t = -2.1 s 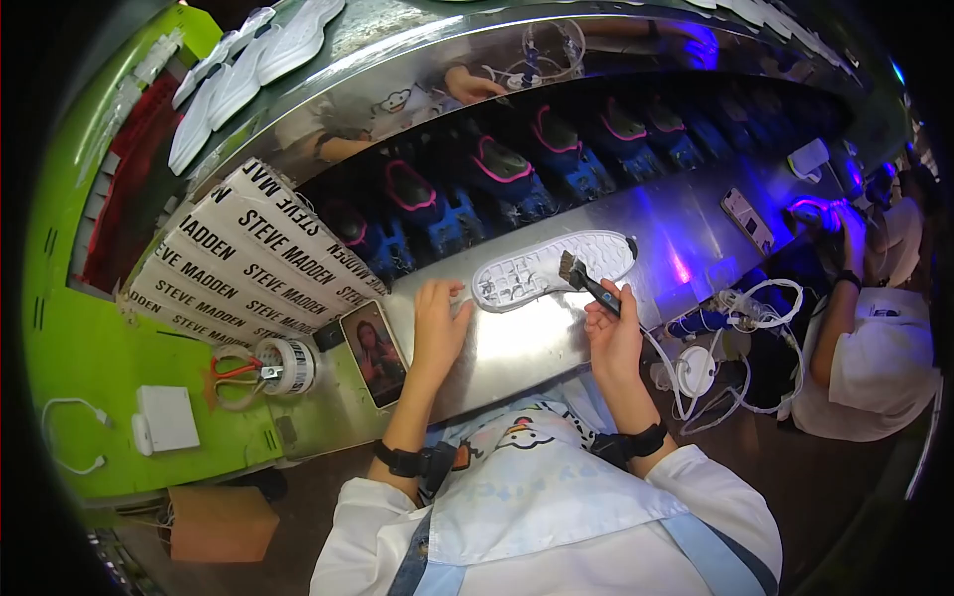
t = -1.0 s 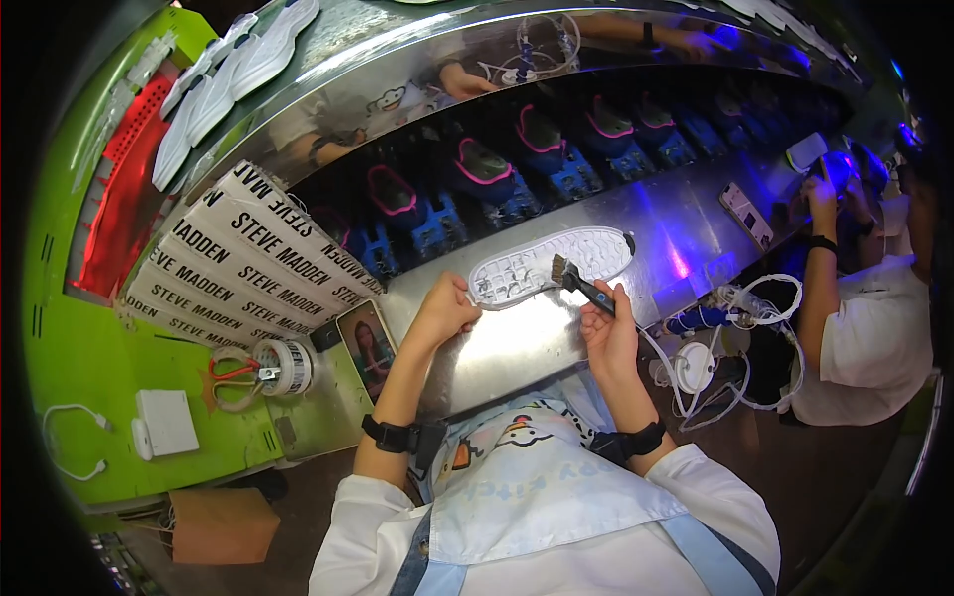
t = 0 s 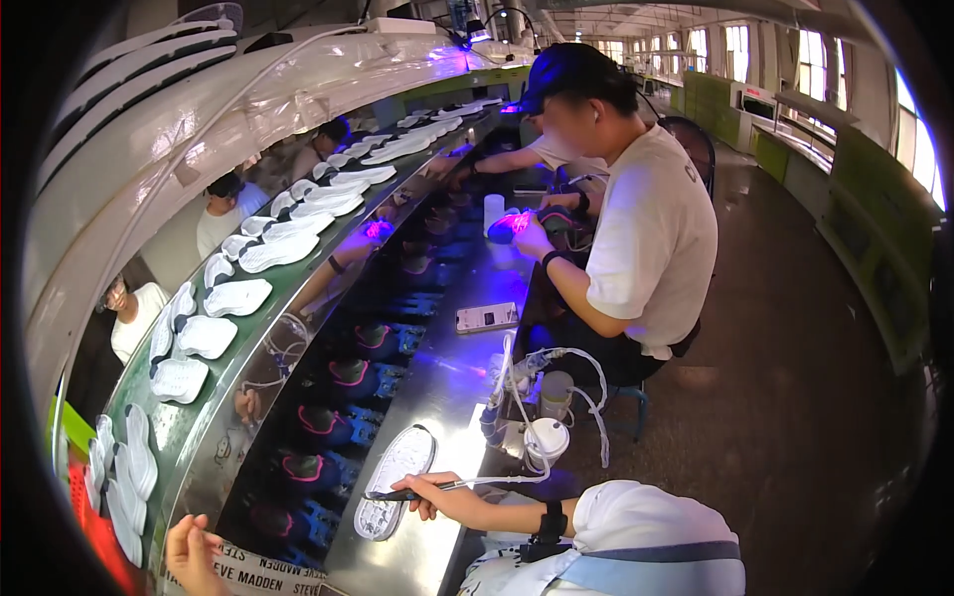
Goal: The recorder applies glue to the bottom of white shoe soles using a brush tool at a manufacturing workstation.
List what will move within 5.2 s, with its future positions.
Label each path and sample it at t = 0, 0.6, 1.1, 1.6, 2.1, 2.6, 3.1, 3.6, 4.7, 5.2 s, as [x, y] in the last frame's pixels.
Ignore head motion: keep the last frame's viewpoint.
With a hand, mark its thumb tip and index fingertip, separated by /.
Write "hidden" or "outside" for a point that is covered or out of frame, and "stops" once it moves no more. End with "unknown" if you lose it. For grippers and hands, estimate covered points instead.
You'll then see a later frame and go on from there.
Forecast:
black glue brush with tube: [405, 493] [399, 504] [406, 474] [387, 495] [350, 459] [362, 547] [388, 591] [386, 565] [400, 591] [390, 549]
white shoe sole: hidden hidden hidden hidden [231, 576] [366, 545] [316, 547] [389, 529] [332, 534] [352, 512]
white shoe sole: [121, 521] [112, 530] [121, 491] [134, 471] stops
white shoe sole: [130, 489] [130, 489] [134, 449] [142, 439] stops
white shoe sole: [142, 450] [142, 450] [142, 412] [163, 404] stops
left hand: [180, 523]/[202, 527] [115, 524]/[114, 528] [150, 506]/[146, 507] [81, 481]/[79, 476] outside/[229, 589] [356, 573]/[361, 543] [317, 577]/[328, 541] [373, 525]/[394, 521] [318, 542]/[342, 506] [327, 524]/[361, 503]
right hand: [410, 477]/[394, 488] [403, 488]/[396, 498] [402, 481]/[391, 474] [386, 507]/[371, 492] [361, 469]/[342, 452] [365, 559]/[345, 546] outside [398, 572]/[380, 576] outside [390, 562]/[390, 570]

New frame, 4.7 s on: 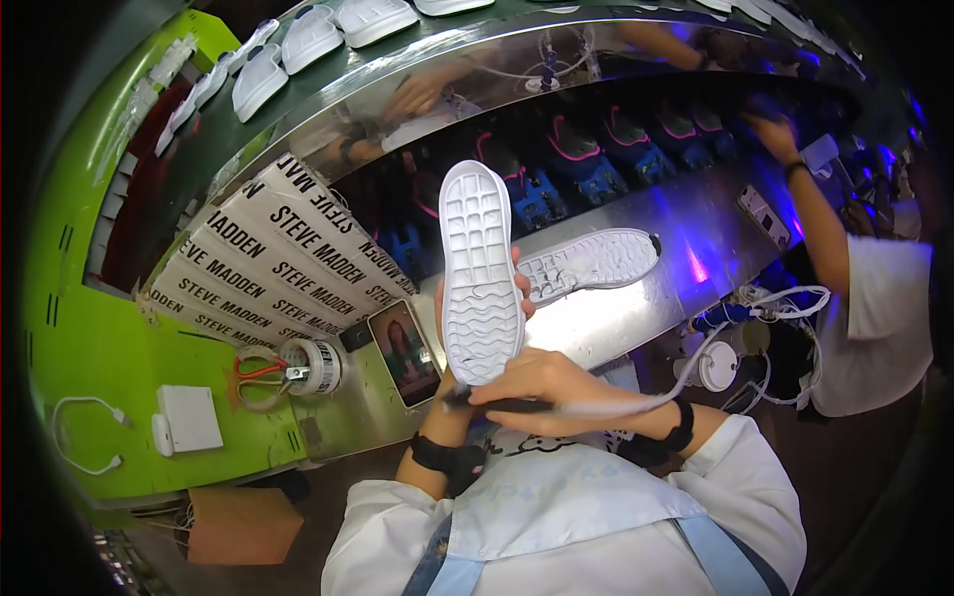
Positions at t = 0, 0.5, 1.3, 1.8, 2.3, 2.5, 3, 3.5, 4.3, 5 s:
black glue brush with tube: [504, 404] [540, 351] [581, 330] [655, 239] [627, 266] [574, 305] [534, 327] [525, 380] [504, 376] [564, 360]
white shoe sole: [480, 276] [530, 273] [519, 323] [201, 167] [143, 205] stops
white shoe sole: [259, 82] [259, 82] [259, 82] [232, 105] [217, 119] [309, 299] [500, 285] [543, 310] [487, 279] [538, 274]
left hand: [450, 270]/[518, 254] [484, 261]/[541, 267] [525, 293]/[535, 311] [241, 191]/[267, 143] [193, 155]/[196, 147] [280, 340]/[321, 282] [448, 301]/[497, 288] [512, 278]/[539, 293] [448, 292]/[500, 256] [484, 257]/[543, 263]
right hand: [501, 414]/[480, 399] [527, 364]/[514, 369] [576, 342]/[564, 340] [692, 251]/[659, 233] [626, 283]/[620, 256] [565, 326]/[546, 299] [528, 346]/[519, 326] [536, 391]/[511, 381] [498, 385]/[480, 370] [540, 380]/[531, 382]

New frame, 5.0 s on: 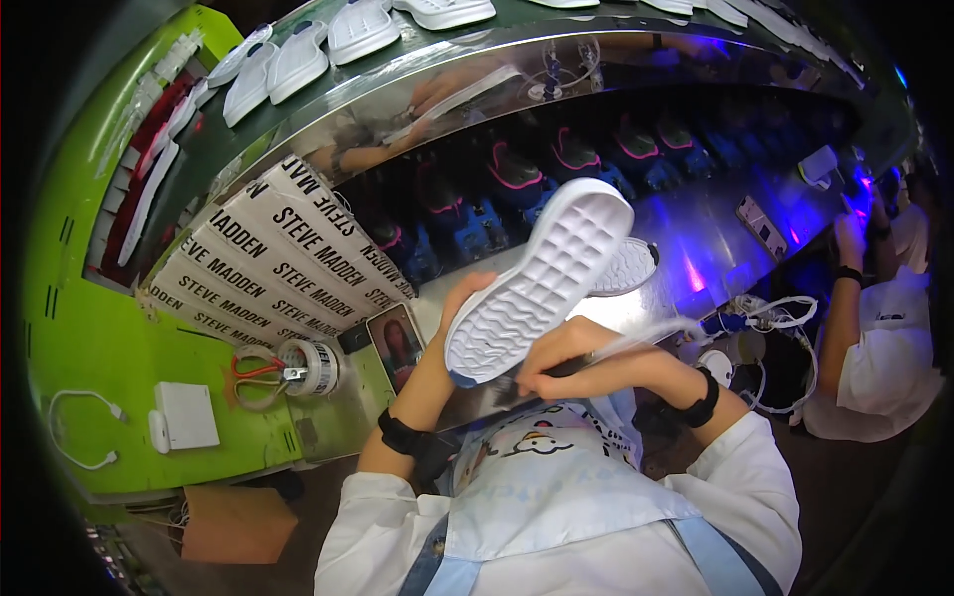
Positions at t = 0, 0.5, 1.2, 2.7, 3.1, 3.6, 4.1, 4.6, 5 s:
black glue brush with tube: [563, 368] [600, 357] [631, 276] [549, 374] [604, 378] [492, 379] [519, 365] [555, 356] [574, 365]
white shoe sole: [540, 283] [538, 328] [141, 206] stops
white shoe sole: [249, 83] [249, 83] [249, 83] [546, 316] [519, 359] [486, 281] [474, 258] [545, 284] [550, 319]
left hand: [486, 265]/[544, 272] [533, 290]/[546, 308] [193, 143]/[210, 125] [503, 286]/[536, 292] [526, 340]/[535, 357] [442, 298]/[501, 257] [417, 277]/[492, 236] [482, 265]/[540, 275] [538, 323]/[564, 291]
right hand: [539, 387]/[530, 389] [584, 380]/[574, 377] [643, 287]/[630, 274] [539, 397]/[517, 388] [595, 395]/[577, 396] [493, 377]/[479, 358] [511, 366]/[499, 378] [529, 372]/[523, 369] [559, 381]/[553, 377]

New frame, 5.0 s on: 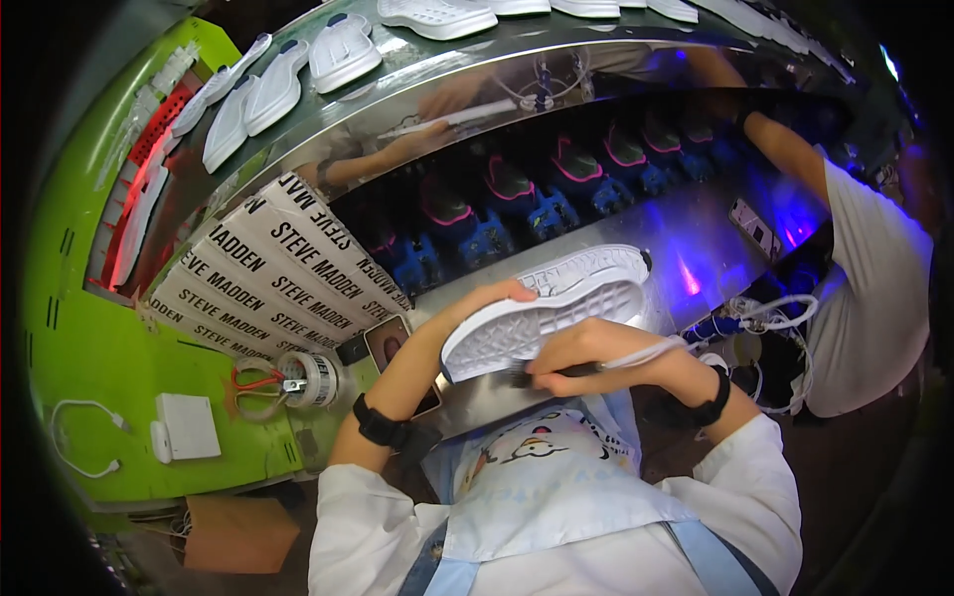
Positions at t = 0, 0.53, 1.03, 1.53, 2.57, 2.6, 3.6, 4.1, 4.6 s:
black glue brush with tube: [566, 370] [531, 358] [533, 370] [586, 326] [491, 389] [500, 371] [576, 313] [506, 355] [557, 374]
white shoe sole: [540, 325] [506, 245] [553, 272] [153, 175] [155, 190] stops
white shoe sole: [228, 124] [228, 124] [228, 124] [228, 124] [477, 306] [477, 306] [506, 296] [469, 283] [535, 287]
left hand: [529, 328]/[554, 296] [444, 250]/[524, 247] [457, 285]/[531, 290] [193, 201]/[198, 164] [445, 317]/[488, 301] [444, 314]/[483, 297] [460, 288]/[517, 283] [429, 293]/[486, 253] [487, 273]/[541, 281]
right hand: [552, 386]/[546, 382] [541, 360]/[530, 365] [532, 373]/[522, 372] [612, 305]/[591, 324] [506, 363]/[494, 351] [502, 383]/[487, 372] [581, 334]/[564, 315] [496, 368]/[483, 355] [535, 395]/[529, 393]

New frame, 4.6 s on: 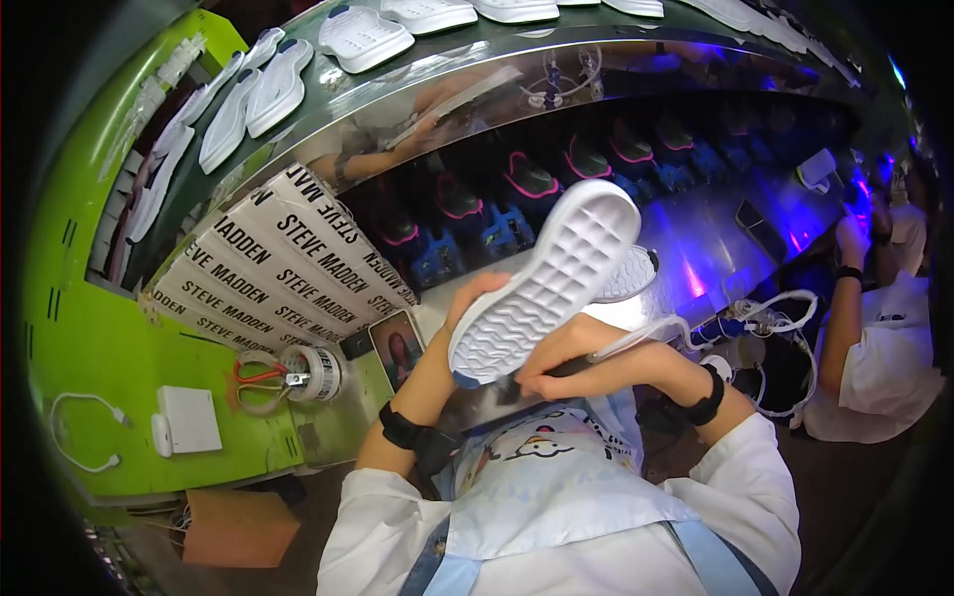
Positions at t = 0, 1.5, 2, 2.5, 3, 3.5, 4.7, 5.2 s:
black glue brush with tube: [563, 370] [638, 278] [517, 341] [517, 391] [598, 371] [498, 372] [607, 355] [654, 284]
white shoe sole: [544, 283] [150, 190] [150, 190] [150, 190] [150, 190] [150, 190] [150, 190] hidden
white shoe sole: [228, 121] [198, 141] [491, 318] [495, 268] [513, 343] [492, 275] [543, 317] [247, 164]
left hand: [496, 269]/[548, 278] [187, 169]/[184, 165] [441, 323]/[491, 305] [445, 272]/[507, 274] [530, 303]/[548, 323] [447, 289]/[500, 248] [516, 300]/[531, 309] [264, 184]/[325, 145]
right hand: [542, 390]/[535, 388] [633, 298]/[628, 267] [506, 347]/[495, 330] [518, 400]/[496, 391] [593, 377]/[572, 370] [503, 369]/[490, 355] [589, 377]/[578, 371] [666, 297]/[636, 293]

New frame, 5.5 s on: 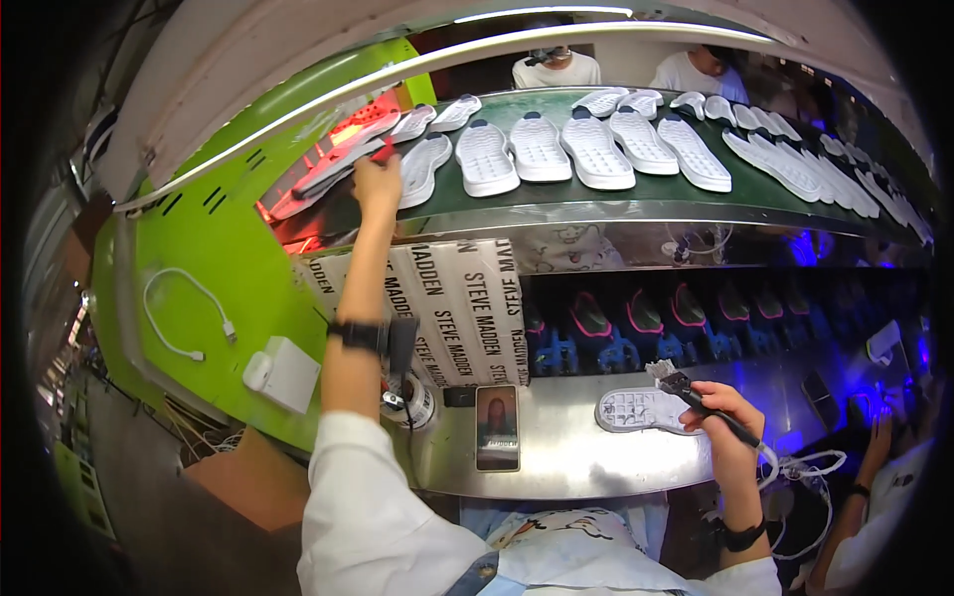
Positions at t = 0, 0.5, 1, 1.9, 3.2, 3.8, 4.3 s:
black glue brush with tube: [705, 404] [646, 449] [588, 476] [631, 432] [638, 456] [690, 422] [688, 406]
white shoe sole: [422, 168] [518, 357] [596, 385] [605, 390] [635, 420] [619, 374] [332, 185]
white shoe sole: [486, 156] [486, 156] [486, 156] [486, 156] [486, 156] [486, 156] [412, 169]
left hand: [390, 168]/[388, 169] [468, 382]/[514, 353] [557, 398]/[603, 400] [581, 384]/[621, 377] [624, 397]/[634, 414] [583, 338]/[616, 355] [388, 171]/[383, 173]
right hand: [706, 419]/[705, 403] [647, 465]/[641, 441] [593, 478]/[585, 462] [632, 452]/[624, 434] [616, 469]/[604, 462] [697, 427]/[685, 419] [681, 422]/[687, 401]

